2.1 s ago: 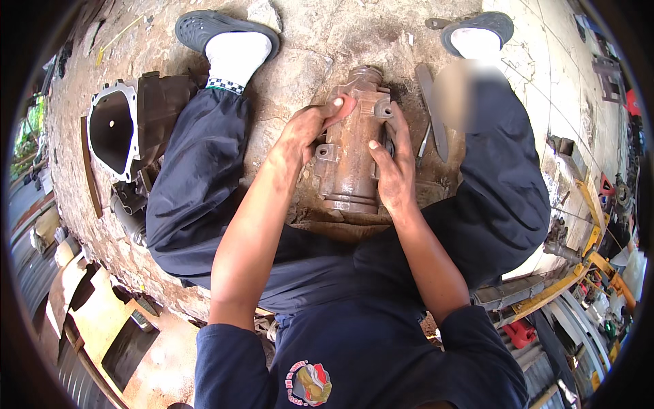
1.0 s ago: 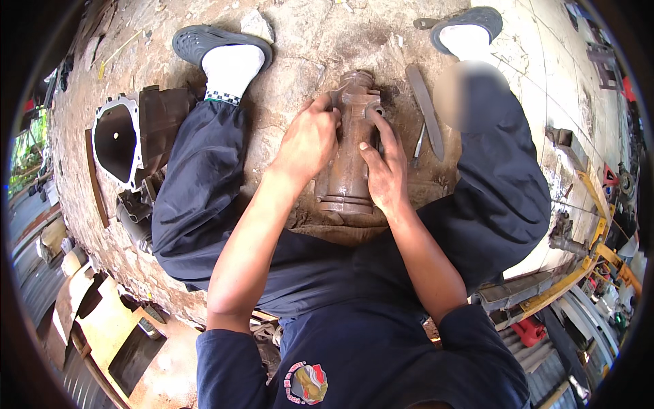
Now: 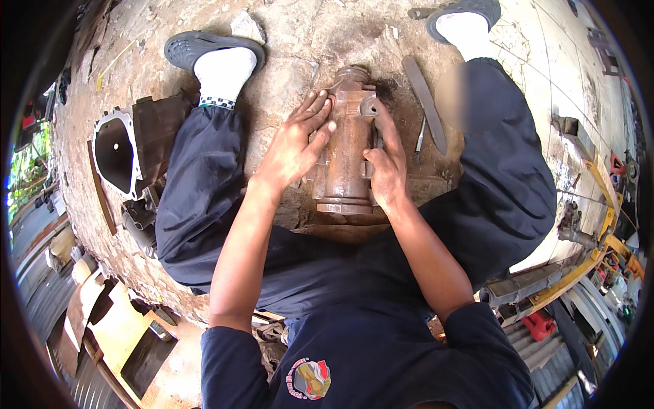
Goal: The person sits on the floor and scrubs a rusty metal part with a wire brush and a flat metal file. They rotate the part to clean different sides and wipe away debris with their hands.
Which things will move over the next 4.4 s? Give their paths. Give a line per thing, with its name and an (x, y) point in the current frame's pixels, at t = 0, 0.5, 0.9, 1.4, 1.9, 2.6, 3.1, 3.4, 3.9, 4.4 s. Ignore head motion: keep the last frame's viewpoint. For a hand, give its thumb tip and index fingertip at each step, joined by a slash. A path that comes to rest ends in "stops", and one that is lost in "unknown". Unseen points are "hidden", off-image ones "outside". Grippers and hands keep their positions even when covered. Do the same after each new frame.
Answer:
left hand: (331, 125)/(329, 102) (343, 97)/(333, 78) (342, 102)/(335, 85) (334, 111)/(332, 95) (337, 111)/(338, 94) (333, 94)/(336, 81) (332, 96)/(335, 83) (339, 86)/(342, 75) (329, 121)/(328, 103) (334, 94)/(329, 81)

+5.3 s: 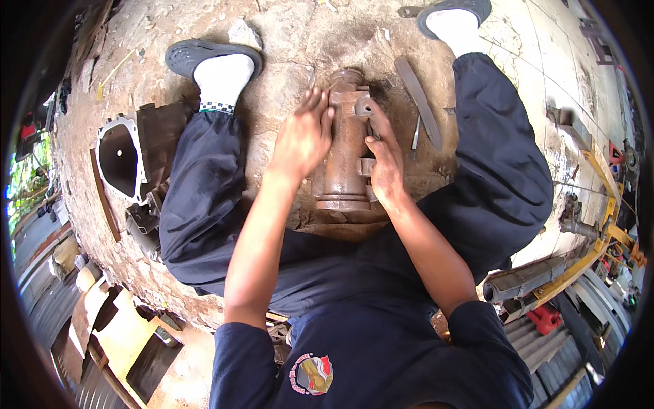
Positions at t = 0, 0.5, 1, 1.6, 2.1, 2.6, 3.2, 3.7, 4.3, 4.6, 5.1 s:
reddish-brown sandpaper piece: hidden (316, 97) (318, 88) (314, 101) (314, 94) (309, 88) (296, 109) (310, 108) (312, 109) (311, 108) (311, 92)
left hand: (327, 110)/(325, 96) (316, 102)/(311, 97) (323, 90)/(321, 92) (321, 102)/(326, 99) (315, 91)/(324, 91) (315, 83)/(322, 87) (303, 101)/(300, 110) (321, 106)/(311, 110) (322, 109)/(306, 113) (319, 108)/(305, 108) (319, 92)/(303, 93)
right hand: (369, 142)/(368, 104) (371, 125)/(377, 100) (369, 123)/(379, 97) (369, 125)/(384, 97) (365, 126)/(391, 97) (368, 123)/(390, 94) (373, 124)/(394, 99) (369, 127)/(392, 99) (365, 128)/(385, 100) (365, 129)/(381, 101) (363, 127)/(378, 97)

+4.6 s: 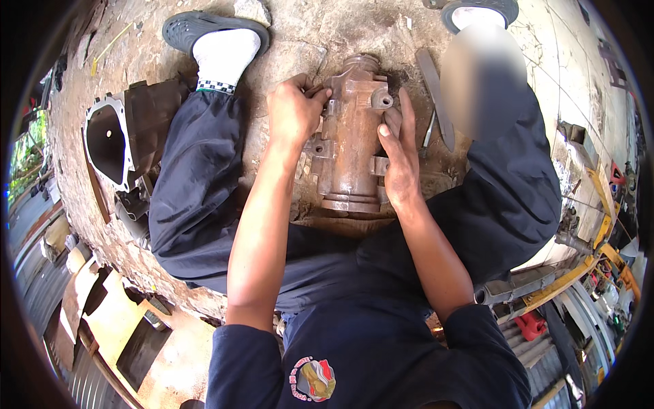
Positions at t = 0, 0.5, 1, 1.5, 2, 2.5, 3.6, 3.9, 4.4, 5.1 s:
reddish-brown sandpaper piece: (320, 93) (322, 76) (322, 86) (324, 70) (284, 138) (320, 155) (340, 161) (341, 161) (331, 168) (322, 182)
left hand: (329, 94)/(313, 92) (330, 76)/(313, 76) (332, 84)/(311, 87) (320, 64)/(307, 67) (264, 132)/(287, 118) (312, 164)/(315, 145) (325, 172)/(322, 156) (324, 164)/(322, 155) (333, 174)/(318, 143) (302, 182)/(306, 143)
right hand: (382, 124)/(398, 94) (380, 123)/(396, 90) (380, 123)/(396, 93) (385, 117)/(395, 89) (369, 147)/(385, 112) (324, 180)/(332, 142) (362, 168)/(362, 144) (363, 168)/(367, 147) (351, 178)/(355, 164) (348, 198)/(338, 182)

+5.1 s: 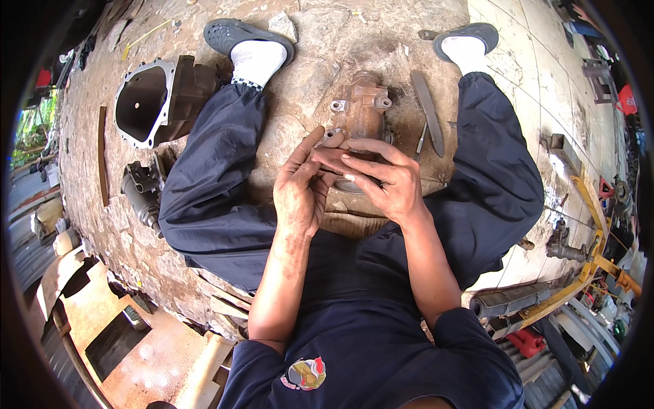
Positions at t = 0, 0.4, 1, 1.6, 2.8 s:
rusty cylindrical metal housing: (361, 133) (361, 133) (361, 133) (363, 136) (377, 140)
reddish-brown sandpaper piece: (333, 160) (329, 163) (344, 155) (350, 100) hidden
left hand: (316, 156)/(321, 129) (323, 159)/(328, 134) (335, 163)/(330, 133) (333, 117)/(334, 114) (361, 138)/(351, 126)
right hand: (353, 176)/(347, 157) (351, 182)/(345, 158) (358, 166)/(359, 155) (367, 112)/(354, 93) (354, 91)/(365, 89)

